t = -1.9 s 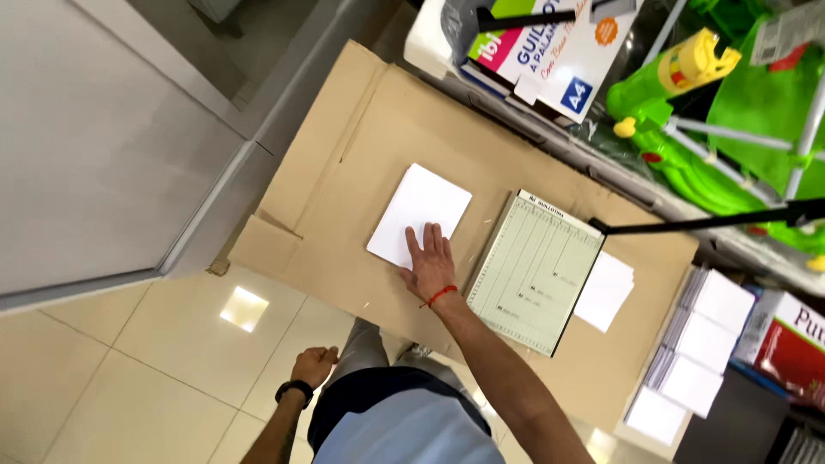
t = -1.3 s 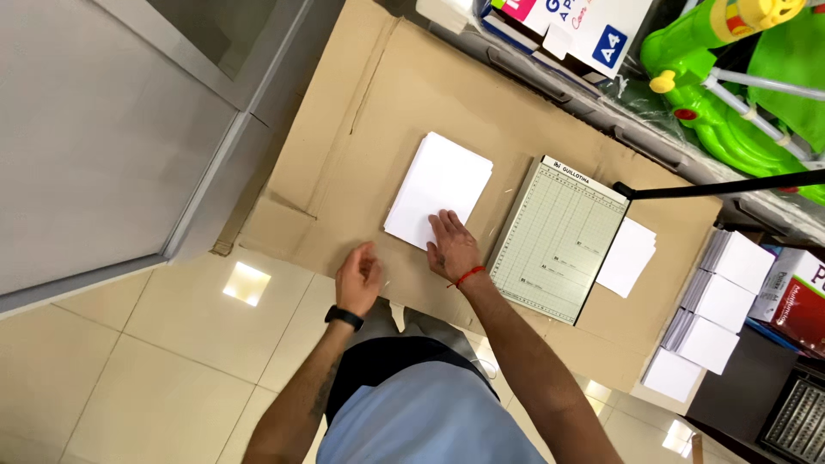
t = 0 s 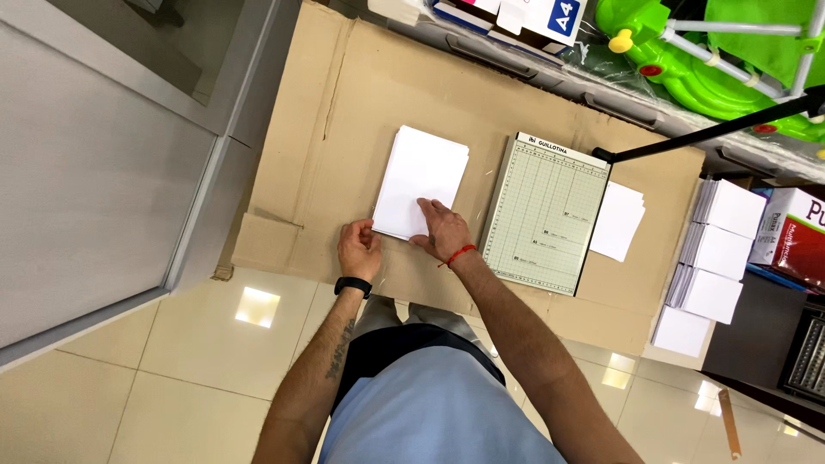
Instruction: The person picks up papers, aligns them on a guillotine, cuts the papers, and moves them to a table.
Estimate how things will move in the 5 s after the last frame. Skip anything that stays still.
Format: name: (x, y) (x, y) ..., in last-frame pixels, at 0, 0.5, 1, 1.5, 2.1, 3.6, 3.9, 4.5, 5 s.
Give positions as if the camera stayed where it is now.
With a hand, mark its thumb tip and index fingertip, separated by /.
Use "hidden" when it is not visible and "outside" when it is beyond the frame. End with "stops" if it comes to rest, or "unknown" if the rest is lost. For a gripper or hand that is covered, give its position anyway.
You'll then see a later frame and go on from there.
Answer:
white paper sheets: (420, 184) (421, 185) (419, 186) (418, 190) (454, 199) (586, 250) (578, 252) (585, 216) (595, 211)
left hand: (377, 237)/(371, 222) (384, 230)/(378, 222) (384, 224)/(377, 216) (392, 227)/(372, 206) (411, 218)/(418, 208) (552, 231)/(556, 229) (540, 228)/(541, 216) (556, 215)/(574, 199) (559, 221)/(570, 198)
right hand: (411, 240)/(419, 200) (400, 237)/(418, 200) (401, 238)/(414, 203) (409, 227)/(411, 203) (462, 237)/(476, 209) (595, 261)/(593, 262) (589, 268)/(589, 272) (597, 232)/(595, 235) (602, 238)/(605, 240)

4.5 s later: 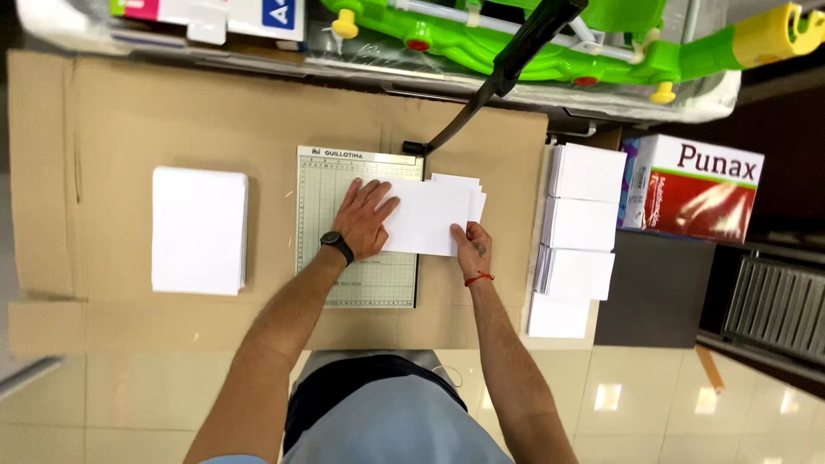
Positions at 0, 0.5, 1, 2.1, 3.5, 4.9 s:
black guillotine blade lever: (496, 80) (496, 80) (496, 80) (496, 80) (496, 80) (421, 246)
white paper sheets: (416, 217) (417, 211) (417, 210) (413, 209) (413, 205) (400, 205)
left hand: (383, 222)/(399, 199) (391, 226)/(398, 197) (392, 224)/(399, 194) (391, 224)/(397, 194) (400, 223)/(404, 189) (400, 229)/(403, 187)
right hand: (452, 224)/(453, 228) (445, 235)/(450, 236) (435, 239)/(436, 245) (431, 238)/(433, 244) (428, 232)/(426, 238) (406, 334)/(418, 334)

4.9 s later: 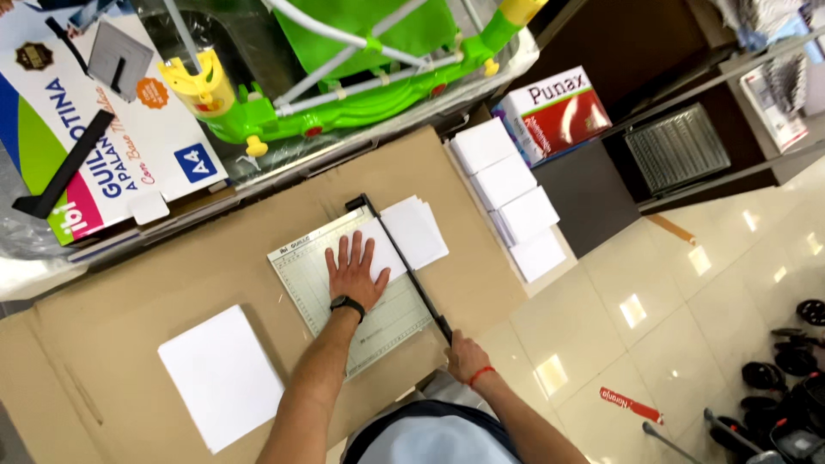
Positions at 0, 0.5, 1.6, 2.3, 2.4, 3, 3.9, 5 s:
black guillotine blade lever: (411, 275) (416, 197) (403, 154) stops
white paper sheets: (379, 250) (383, 245) (421, 237) stops
white paper sheets: (222, 378) (222, 378) (222, 378) (222, 378) (222, 378) (222, 378) (205, 378) (386, 324)
left hand: (389, 269)/(371, 237) (389, 267)/(370, 235) (393, 276)/(372, 239) (380, 397)/(342, 387) (370, 407)/(334, 401) (262, 452)/(230, 453) (261, 447)/(233, 447) (351, 346)/(352, 340)
right hand: (446, 350)/(455, 344) (433, 198)/(446, 188) (436, 246)/(443, 241) (371, 368)/(374, 361) (349, 384)/(353, 372) (254, 430)/(227, 400) (240, 432)/(210, 403) (420, 307)/(416, 299)

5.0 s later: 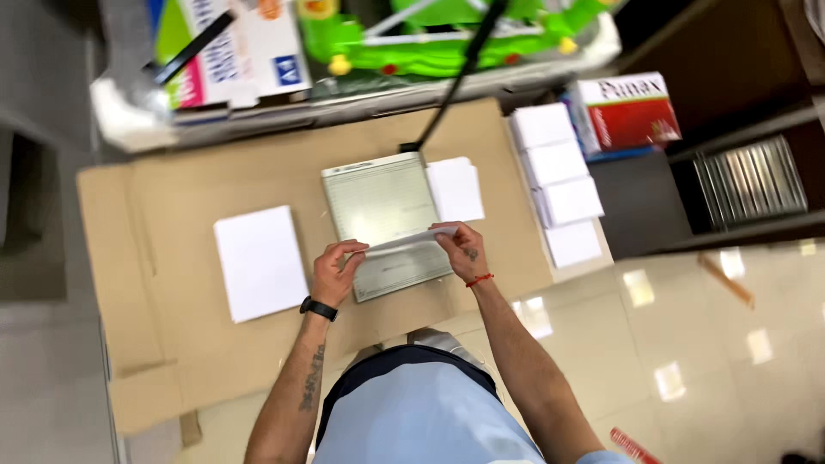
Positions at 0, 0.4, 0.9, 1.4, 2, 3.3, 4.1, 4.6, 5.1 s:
white paper sheets: (401, 241) (414, 234) (419, 238) (432, 207) (434, 198) (429, 198) (431, 199) (433, 197) (443, 190)
left hand: (365, 252)/(367, 246) (387, 236)/(390, 231) (392, 239)/(387, 225) (406, 210)/(406, 185) (425, 214)/(415, 185) (425, 213)/(415, 184) (426, 213)/(415, 185) (433, 214)/(418, 184) (437, 208)/(425, 176)
right hand: (436, 234)/(433, 225) (446, 234)/(443, 227) (447, 234)/(447, 233) (456, 210)/(456, 212) (454, 200)/(454, 207) (452, 202)/(452, 210) (452, 206)/(454, 213) (457, 199)/(458, 204) (475, 206)/(479, 209)

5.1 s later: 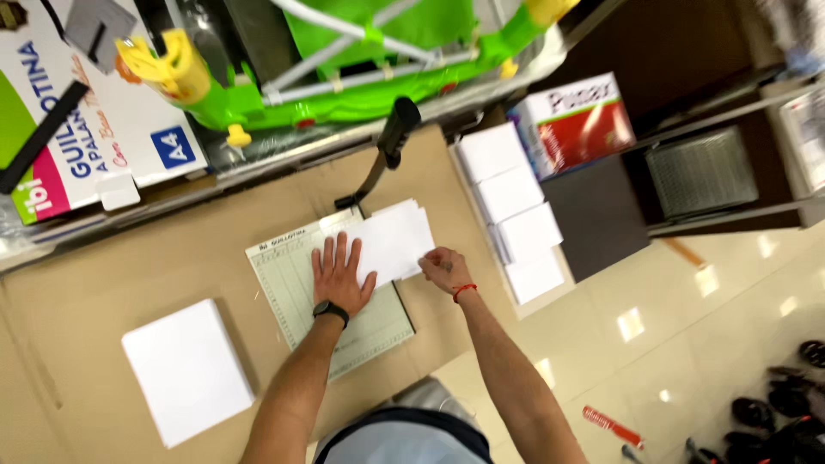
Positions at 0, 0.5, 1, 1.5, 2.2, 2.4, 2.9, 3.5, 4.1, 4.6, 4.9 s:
black guillotine blade lever: (384, 155) (366, 178) (399, 274) (397, 243) (378, 155) stops
white paper sheets: (380, 251) (380, 242) (362, 253) (362, 247) (366, 248) (381, 245) hidden hidden hidden hidden hidden
small pile of cut white papers: (406, 235) (406, 235) (406, 235) (406, 235) (406, 235) (406, 235) (405, 242) (475, 338) (418, 345) (343, 307) (342, 312)
left hand: (376, 272)/(359, 238) (377, 269)/(359, 234) (373, 268)/(357, 232) (369, 266)/(354, 231) (359, 259)/(345, 235) (363, 261)/(341, 233) (400, 246)/(381, 203) (464, 335)/(454, 304) (394, 358)/(381, 326) (319, 317)/(318, 306) (319, 322)/(321, 310)
right hand: (417, 262)/(423, 261) (383, 138)/(391, 123) (425, 357)/(436, 354) (432, 273)/(441, 273) (385, 259)/(392, 259) (401, 255)/(406, 256) (459, 306)/(457, 306) (484, 342)/(484, 340) (440, 348)/(440, 338) (362, 301)/(361, 287) (357, 307)/(358, 290)

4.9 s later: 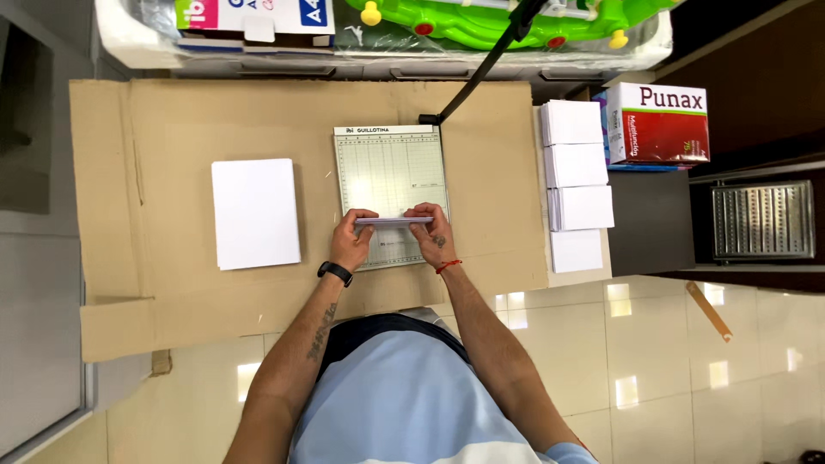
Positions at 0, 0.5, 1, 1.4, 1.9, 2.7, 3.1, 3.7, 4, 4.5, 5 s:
small pile of cut white papers: (393, 222) (392, 222) (387, 220) (388, 222) (386, 224) (388, 230) (400, 239) (489, 268) (546, 260) (553, 248) (561, 250)
left hand: (370, 225)/(376, 213) (362, 226)/(364, 215) (365, 208)/(369, 212) (364, 210)/(366, 205) (378, 230)/(380, 213) (374, 231)/(375, 226) (387, 242)/(388, 231) (476, 270)/(468, 262) (540, 261)/(522, 259) (553, 249)/(531, 249) (550, 267)/(536, 276)
right hand: (407, 224)/(414, 207) (416, 220)/(413, 211) (418, 203)/(403, 210) (412, 204)/(400, 209) (419, 202)/(410, 214) (409, 233)/(405, 231) (423, 244)/(417, 237) (520, 273)/(522, 269) (565, 264)/(570, 260) (566, 250)/(567, 243) (571, 250)/(583, 249)

